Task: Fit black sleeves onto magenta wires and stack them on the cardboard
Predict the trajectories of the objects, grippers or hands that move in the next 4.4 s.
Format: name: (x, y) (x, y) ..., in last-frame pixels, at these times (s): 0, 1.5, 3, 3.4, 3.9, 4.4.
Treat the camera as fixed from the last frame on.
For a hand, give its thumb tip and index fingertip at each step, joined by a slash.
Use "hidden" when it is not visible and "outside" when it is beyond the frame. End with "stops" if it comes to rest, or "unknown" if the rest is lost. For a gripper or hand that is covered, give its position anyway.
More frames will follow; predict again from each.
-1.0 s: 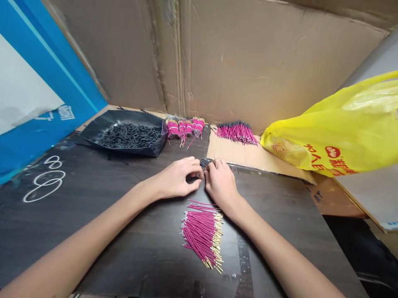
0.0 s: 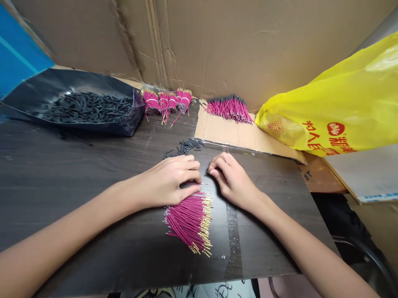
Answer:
small bunch of magenta wires: hidden (200, 181) (189, 168) (188, 170) stops
left hand: (201, 185)/(200, 188) (200, 179)/(197, 182) (197, 170)/(194, 173) stops

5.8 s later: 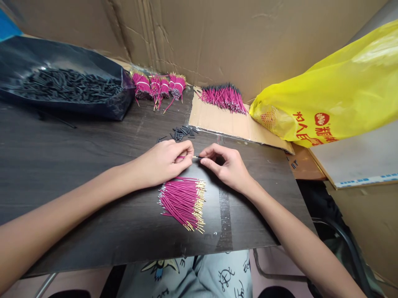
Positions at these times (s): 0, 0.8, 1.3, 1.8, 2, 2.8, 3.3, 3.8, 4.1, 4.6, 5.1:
left hand: (191, 159)/(188, 162) (192, 158)/(188, 161) (191, 159)/(188, 162) (192, 159)/(188, 162) (192, 158)/(189, 162) (192, 157)/(188, 161) (196, 159)/(191, 165) (198, 158)/(193, 162) stops
right hand: (201, 162)/(200, 160) (200, 163)/(199, 159) (202, 161)/(200, 159) (202, 161)/(201, 158) (201, 161)/(201, 158) (205, 160)/(197, 153) (202, 162)/(199, 155) (205, 158)/(201, 151) (204, 158)/(200, 154) (205, 159)/(201, 154) (207, 158)/(201, 150)

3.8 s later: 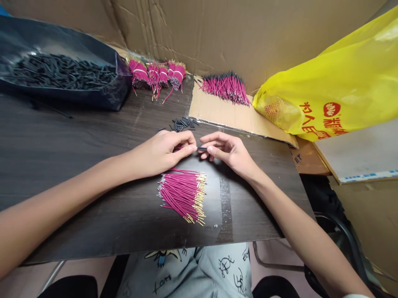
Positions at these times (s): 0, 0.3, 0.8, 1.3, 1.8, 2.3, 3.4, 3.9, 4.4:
small bunch of magenta wires: (179, 147) (179, 147) (178, 146) (178, 146) (179, 146) (182, 147) (187, 152) (191, 141) (197, 144)
small bunch of black sleeves: (202, 150) (202, 149) (203, 149) (204, 149) (203, 150) (204, 151) (206, 155) (203, 142) (202, 129)
left hand: (198, 149)/(192, 154) (197, 150)/(193, 155) (198, 150)/(195, 155) (199, 150)/(194, 156) (199, 152)/(193, 157) (200, 152)/(195, 157) (203, 157)/(200, 159) (206, 144)/(203, 148) (202, 131)/(207, 134)
right hand: (205, 150)/(201, 143) (204, 150)/(200, 146) (205, 151)/(201, 145) (207, 149)/(201, 142) (205, 152)/(200, 145) (206, 153)/(201, 140) (209, 157)/(201, 144) (195, 155)/(195, 150) (196, 151)/(196, 154)

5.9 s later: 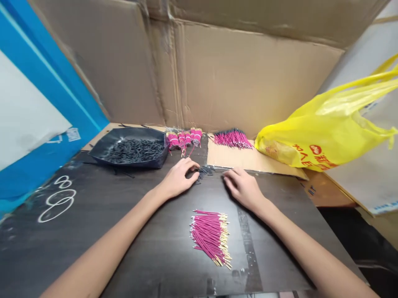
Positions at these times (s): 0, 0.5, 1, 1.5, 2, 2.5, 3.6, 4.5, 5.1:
small bunch of magenta wires: hidden hidden hidden hidden (215, 207) (214, 194) stops
left hand: (198, 173)/(200, 171) (204, 171)/(207, 171) (209, 181)/(211, 184) (224, 206)/(218, 212) (221, 208)/(215, 212) (223, 195)/(217, 201) stops
right hand: (228, 179)/(224, 178) (211, 167)/(213, 167) (217, 167)/(218, 166) (240, 187)/(242, 188) (231, 200)/(233, 201) (229, 199)/(230, 198) stops

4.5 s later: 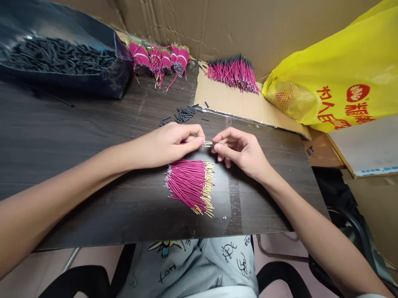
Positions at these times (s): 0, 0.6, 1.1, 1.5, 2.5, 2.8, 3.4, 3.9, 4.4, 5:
left hand: (207, 143)/(198, 150) (206, 144)/(198, 150) (207, 144)/(199, 149) (208, 142)/(201, 147) (207, 143)/(201, 148) (207, 143)/(201, 148) (207, 142)/(203, 147) (210, 141)/(206, 145) (209, 143)/(205, 148) (208, 147)/(203, 153)
right hand: (212, 149)/(214, 144) (212, 151)/(214, 145) (213, 151)/(214, 145) (214, 147)/(217, 143) (214, 147)/(218, 143) (214, 146)/(218, 142) (214, 150)/(217, 144) (216, 142)/(220, 139) (215, 144)/(219, 140) (213, 150)/(215, 148)

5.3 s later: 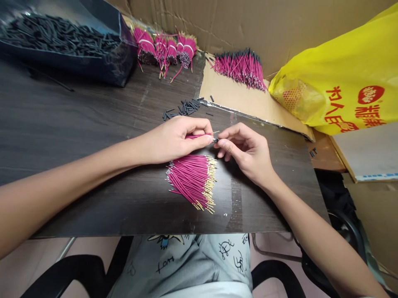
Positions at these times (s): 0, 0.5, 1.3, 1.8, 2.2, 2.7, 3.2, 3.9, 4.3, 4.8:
small bunch of magenta wires: (195, 137) (196, 138) (196, 139) (197, 141) (198, 141) (201, 143) (201, 141) (195, 134) (196, 132) (198, 135)
left hand: (214, 142)/(208, 147) (214, 145)/(208, 149) (214, 146)/(208, 152) (212, 148)/(204, 154) (210, 148)/(203, 154) (206, 148)/(203, 153) (205, 146)/(204, 151) (215, 139)/(209, 144) (216, 137)/(211, 140) (212, 137)/(212, 141)
right hand: (218, 145)/(220, 143) (219, 148)/(220, 143) (216, 146)/(222, 144) (218, 147)/(219, 142) (217, 148)/(217, 143) (215, 148)/(213, 145) (214, 149)/(209, 143) (222, 138)/(217, 137) (221, 138)/(213, 133) (222, 139)/(220, 134)

